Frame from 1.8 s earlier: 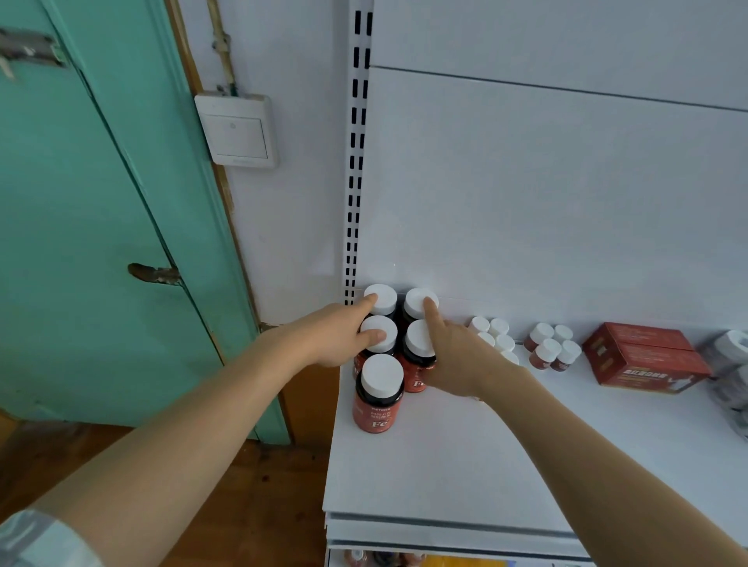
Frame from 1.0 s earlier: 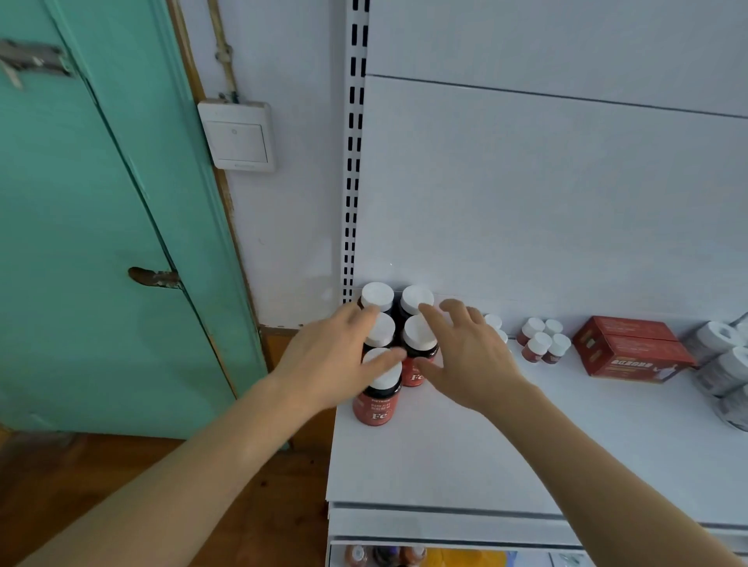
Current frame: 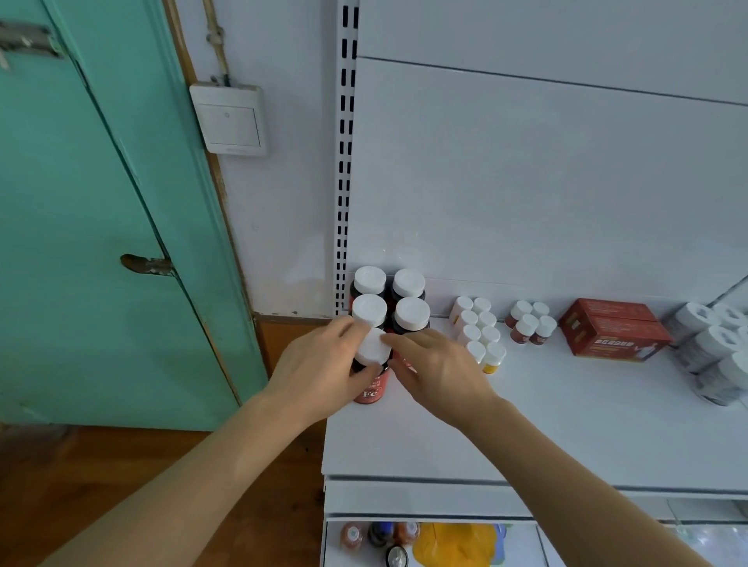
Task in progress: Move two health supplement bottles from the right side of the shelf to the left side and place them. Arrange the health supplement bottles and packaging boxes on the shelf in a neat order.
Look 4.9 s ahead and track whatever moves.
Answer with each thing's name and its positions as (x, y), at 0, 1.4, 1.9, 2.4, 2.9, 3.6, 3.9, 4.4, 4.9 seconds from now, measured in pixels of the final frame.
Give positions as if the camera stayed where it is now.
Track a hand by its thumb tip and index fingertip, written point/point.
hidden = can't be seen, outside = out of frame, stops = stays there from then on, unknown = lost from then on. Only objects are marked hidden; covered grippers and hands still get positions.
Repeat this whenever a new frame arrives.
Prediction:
dark Fe bottle with red label and white cap: (370, 367) (354, 370) stops
left hand: (380, 360)/(371, 324) (495, 354)/(471, 326) (471, 310)/(457, 297) (470, 311)/(460, 297) (470, 310)/(459, 300) (538, 322)/(525, 299) (530, 325)/(519, 314) (519, 324)/(517, 315) (555, 313)/(545, 291)
right hand: (396, 356)/(388, 338) (500, 350)/(495, 325) (494, 311)/(488, 302) (489, 313)/(485, 309) (489, 313)/(487, 312) (559, 327)/(557, 313) (553, 333)/(548, 318) (548, 333)/(546, 319) (593, 330)/(590, 310)

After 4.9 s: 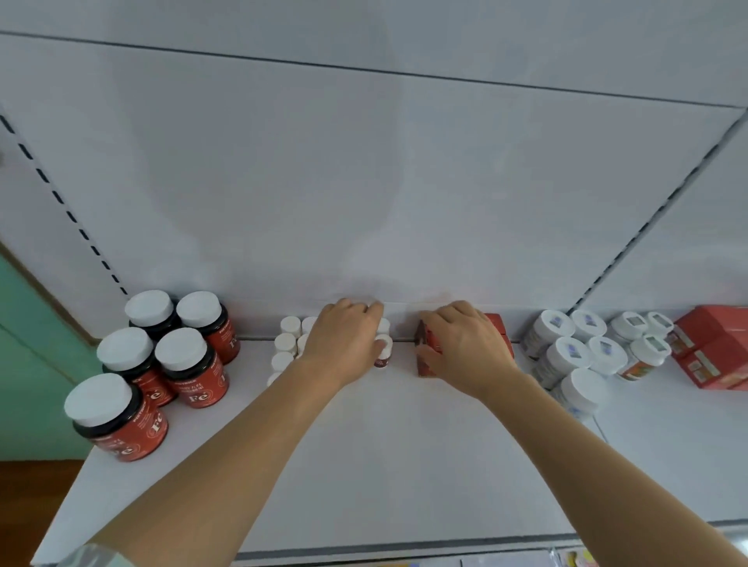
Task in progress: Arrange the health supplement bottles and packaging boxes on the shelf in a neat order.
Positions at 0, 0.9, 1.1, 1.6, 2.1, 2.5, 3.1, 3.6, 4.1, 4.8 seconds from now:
left hand: (381, 333)/(377, 307) (446, 353)/(431, 326) (447, 356)/(434, 331) (442, 353)/(431, 327) (491, 326)/(467, 299) (579, 336)/(560, 314) (572, 340)/(547, 322) (640, 386)/(595, 336) (610, 403)/(585, 378) (697, 371)/(669, 337)
right hand: (425, 350)/(429, 327) (488, 360)/(490, 325) (488, 359)/(493, 326) (487, 359)/(491, 332) (545, 341)/(540, 321) (623, 374)/(611, 321) (604, 371)/(596, 316) (617, 377)/(606, 331) (615, 377)/(613, 356) (691, 359)/(682, 334)

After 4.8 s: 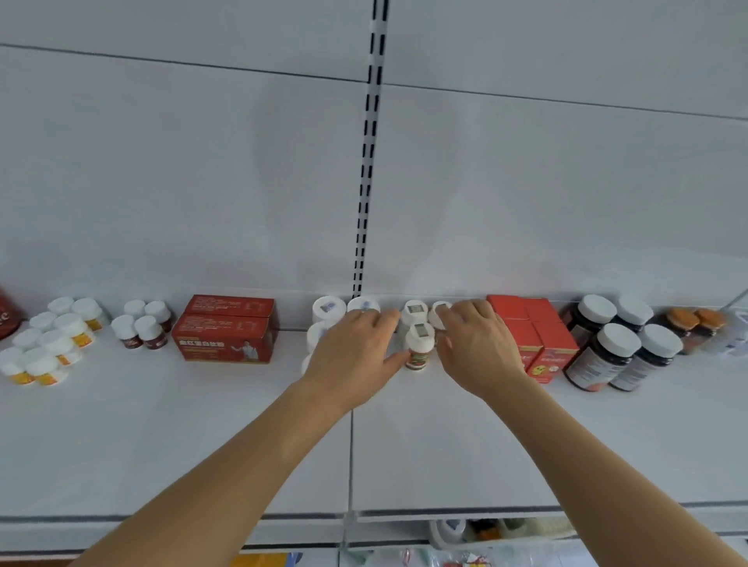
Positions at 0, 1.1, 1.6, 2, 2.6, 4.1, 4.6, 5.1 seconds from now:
left hand: (407, 348)/(394, 315) (435, 339)/(414, 310) (512, 327)/(489, 287) (528, 353)/(506, 295) (518, 348)/(502, 295) (623, 360)/(594, 298) (622, 359)/(596, 298) (687, 326)/(652, 297)
right hand: (446, 342)/(444, 318) (460, 339)/(453, 324) (540, 327)/(526, 297) (546, 357)/(541, 302) (542, 354)/(543, 303) (644, 367)/(637, 300) (643, 366)/(638, 301) (708, 337)/(694, 312)

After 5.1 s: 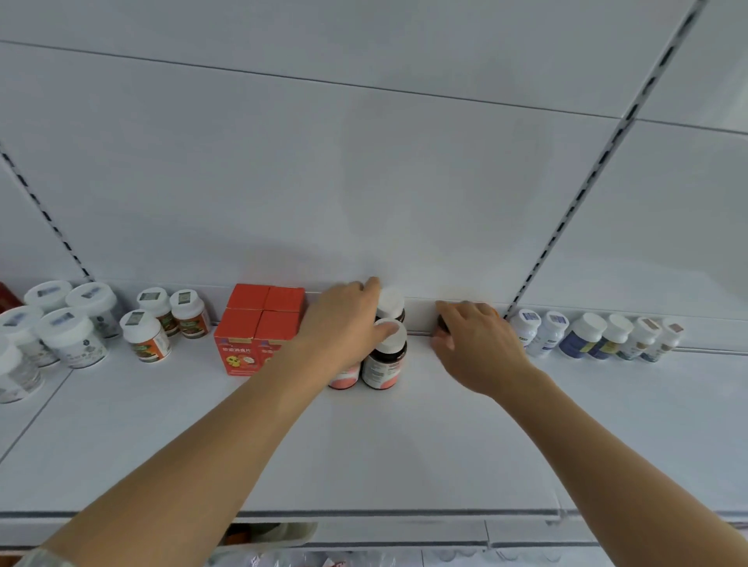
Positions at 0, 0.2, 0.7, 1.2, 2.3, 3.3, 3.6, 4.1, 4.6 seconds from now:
blue-label bottle with white cap: (582, 336) (582, 336) (582, 336) (582, 336) hidden (599, 336) (587, 335) (586, 336) (595, 334)
left hand: (396, 320)/(374, 289) (443, 319)/(435, 286) (450, 332)/(452, 306) (445, 328)/(451, 295) (526, 332)/(522, 305) (591, 340)/(592, 312) (574, 344)/(577, 320) (570, 346)/(574, 326) (584, 342)/(583, 309)
right hand: (436, 334)/(440, 307) (480, 334)/(478, 315) (498, 343)/(494, 326) (496, 340)/(491, 323) (566, 343)/(566, 331) (632, 341)/(630, 321) (625, 346)/(623, 327) (616, 341)/(614, 328) (634, 336)/(630, 312)

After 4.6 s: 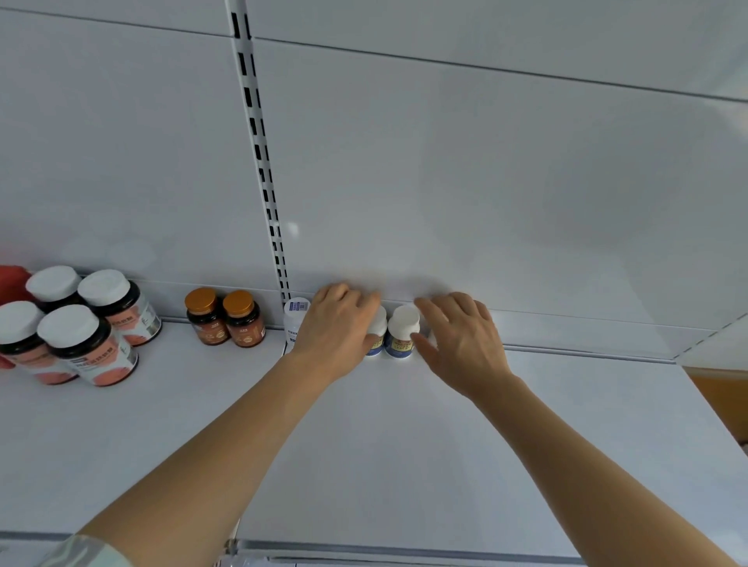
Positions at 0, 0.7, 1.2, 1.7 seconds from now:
left hand: (368, 339)/(370, 299) (429, 351)/(441, 322) (435, 345)/(439, 327) (445, 347)/(442, 320)
right hand: (420, 333)/(423, 304) (484, 352)/(486, 327) (483, 353)/(485, 331) (488, 346)/(493, 324)

